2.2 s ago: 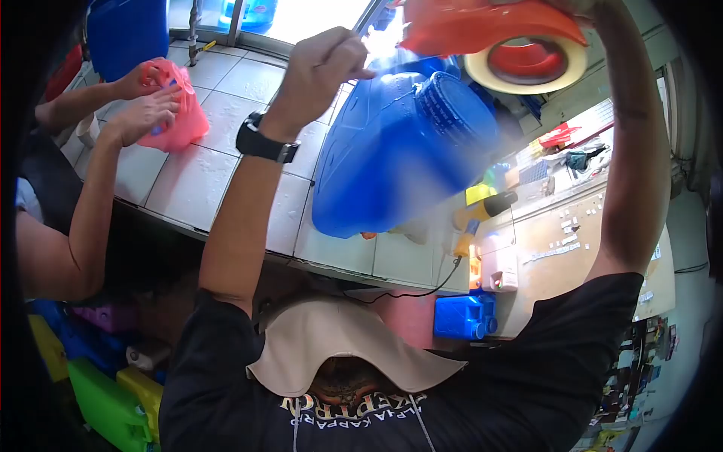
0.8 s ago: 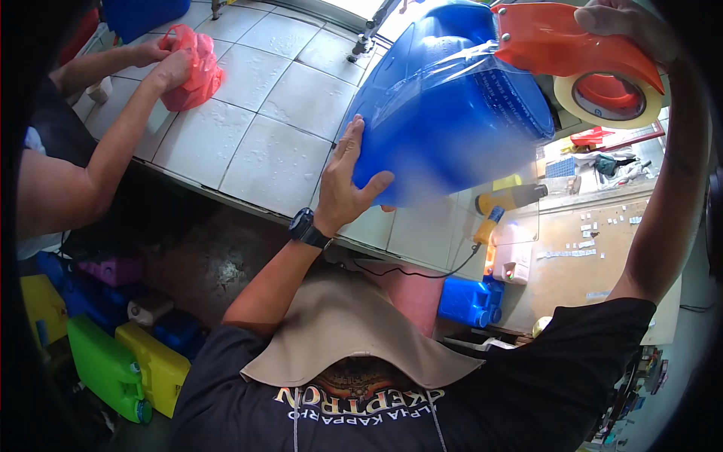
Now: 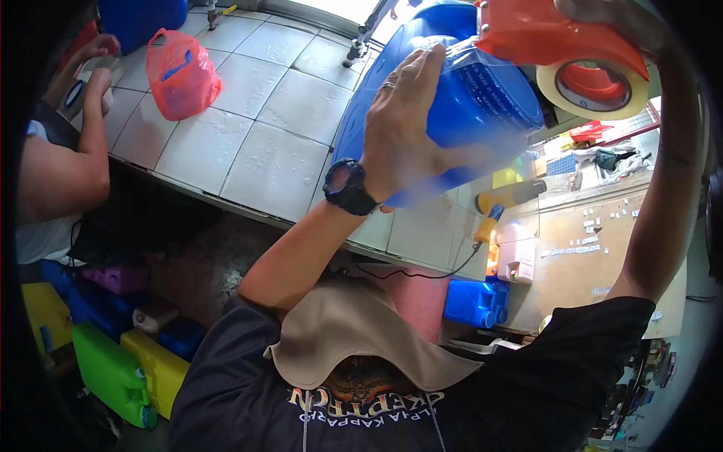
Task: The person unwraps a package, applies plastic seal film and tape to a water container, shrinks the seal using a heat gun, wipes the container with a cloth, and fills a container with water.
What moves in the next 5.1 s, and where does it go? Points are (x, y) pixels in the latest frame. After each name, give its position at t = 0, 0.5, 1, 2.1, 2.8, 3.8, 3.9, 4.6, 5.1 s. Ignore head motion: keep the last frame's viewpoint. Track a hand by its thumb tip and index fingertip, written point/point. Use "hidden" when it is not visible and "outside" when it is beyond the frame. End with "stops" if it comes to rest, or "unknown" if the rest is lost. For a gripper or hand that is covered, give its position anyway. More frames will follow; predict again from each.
blue water container with sealed lid: (443, 113) (435, 118) (394, 99) stops
orange tape dispenser: (565, 51) (560, 132) (522, 165) (531, 200) (521, 227) (538, 246) (522, 229) (522, 222) (522, 216)
left hand: (482, 155)/(434, 48) (478, 154)/(445, 55) (489, 161)/(474, 43) (488, 175)/(508, 146) (463, 194)/(471, 161) (466, 202)/(486, 167) (444, 220)/(451, 180) (480, 187)/(504, 129) (469, 179)/(473, 175)
right hand: (554, 11)/(576, 40) (588, 117)/(570, 113) (544, 166)/(515, 164) (525, 181)/(522, 189) (490, 199)/(481, 200) (495, 253)/(497, 260) (485, 237)/(487, 241) (462, 248)/(466, 246) (422, 333)/(420, 334)

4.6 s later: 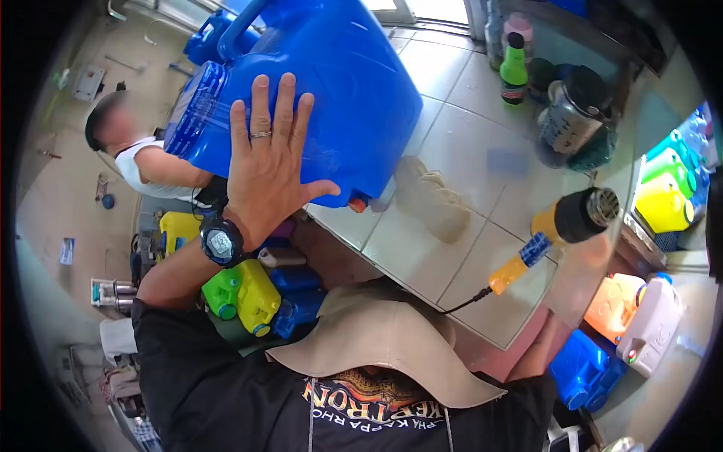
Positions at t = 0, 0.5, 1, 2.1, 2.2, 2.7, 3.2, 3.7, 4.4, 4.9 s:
small blue shrink seal sleeve: (507, 162) (507, 162) (517, 162) (363, 264) (349, 256) (347, 244) (346, 245) (345, 214) (353, 210) (352, 208)
left hand: (334, 185)/(305, 92) (483, 176)/(496, 170) (506, 166)/(513, 160) (347, 270)/(352, 243) (332, 258)/(343, 227) (332, 231)/(343, 226) (341, 237)/(344, 239) (323, 228)/(332, 223) (339, 227)/(348, 201) (334, 228)/(353, 198)
right hand: (565, 292)/(573, 291) (474, 372)/(473, 373) (495, 373)/(500, 370) (360, 274)/(373, 268) (352, 265)/(361, 261) (349, 252)/(354, 251) (345, 258)/(346, 252) (344, 227)/(356, 217) (356, 218)/(368, 207) (508, 260)/(530, 263)

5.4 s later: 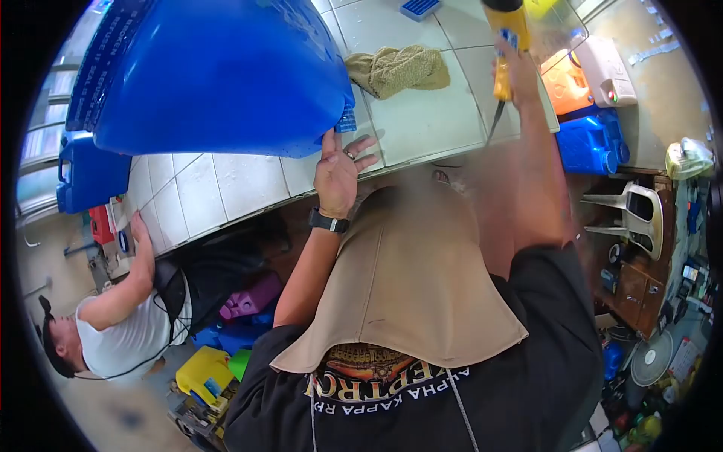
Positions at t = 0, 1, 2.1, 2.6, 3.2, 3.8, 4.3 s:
yellow and black heat gun: (507, 23) (462, 146) (458, 104) (467, 82) (458, 64) (493, 57) (526, 23)
left hand: (332, 154)/(336, 115) (331, 150)/(336, 114) (347, 154)/(329, 124) (349, 147)/(332, 122) (339, 147)/(332, 132) (317, 155)/(340, 139) (323, 147)/(345, 126)
right hand: (496, 41)/(493, 52) (455, 173)/(483, 163) (461, 144)/(488, 128) (474, 123)/(494, 103) (468, 106)/(484, 83) (500, 86)/(506, 83) (531, 42)/(513, 56)

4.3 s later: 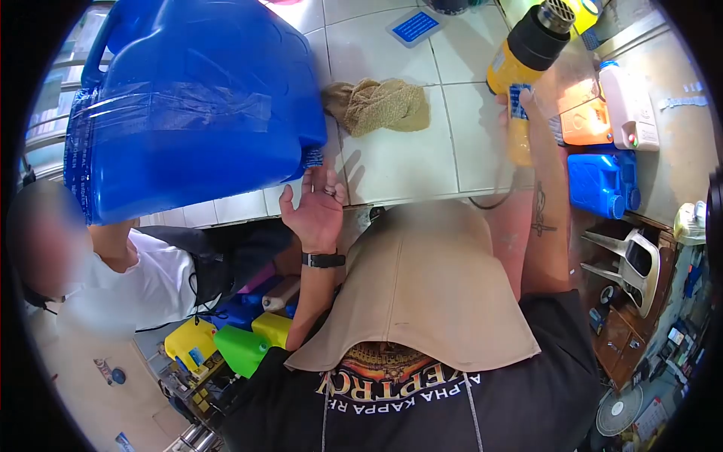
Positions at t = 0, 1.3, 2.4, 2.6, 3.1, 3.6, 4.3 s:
blue water container with sealed lid: (192, 113) (203, 82) outside outside outside outside outside
small blue shrink seal sleeve: (313, 156) hidden (300, 17) (292, 7) hidden hidden hidden
beige cloth: (378, 106) (378, 106) (370, 92) (380, 95) (377, 95) (366, 98) (366, 98)
left hand: (286, 188)/(312, 164) (299, 171)/(281, 165) (280, 0)/(222, 29) outside/(218, 9) outside (109, 127)/(111, 125) (71, 133)/(75, 131)
right hand: (522, 88)/(502, 100) outside (359, 102)/(349, 84) (366, 114)/(359, 101) (364, 116)/(354, 102) (219, 150)/(212, 149) (183, 170)/(182, 168)

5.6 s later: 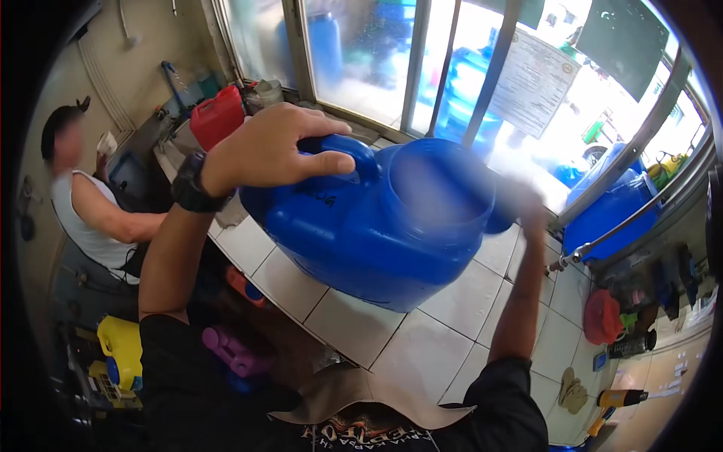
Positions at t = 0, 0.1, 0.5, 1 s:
blue water container with black writing: (367, 226) (368, 229) (348, 202) (347, 205)
round blue lid: (502, 209) (488, 221) (430, 268) (430, 268)
left hand: (341, 168)/(343, 135) (341, 169)/(339, 139) (320, 143)/(305, 122) (319, 145)/(300, 121)
right hand: (512, 183)/(506, 179) (469, 219)/(465, 218) (426, 167)/(426, 169) (424, 186)/(436, 170)

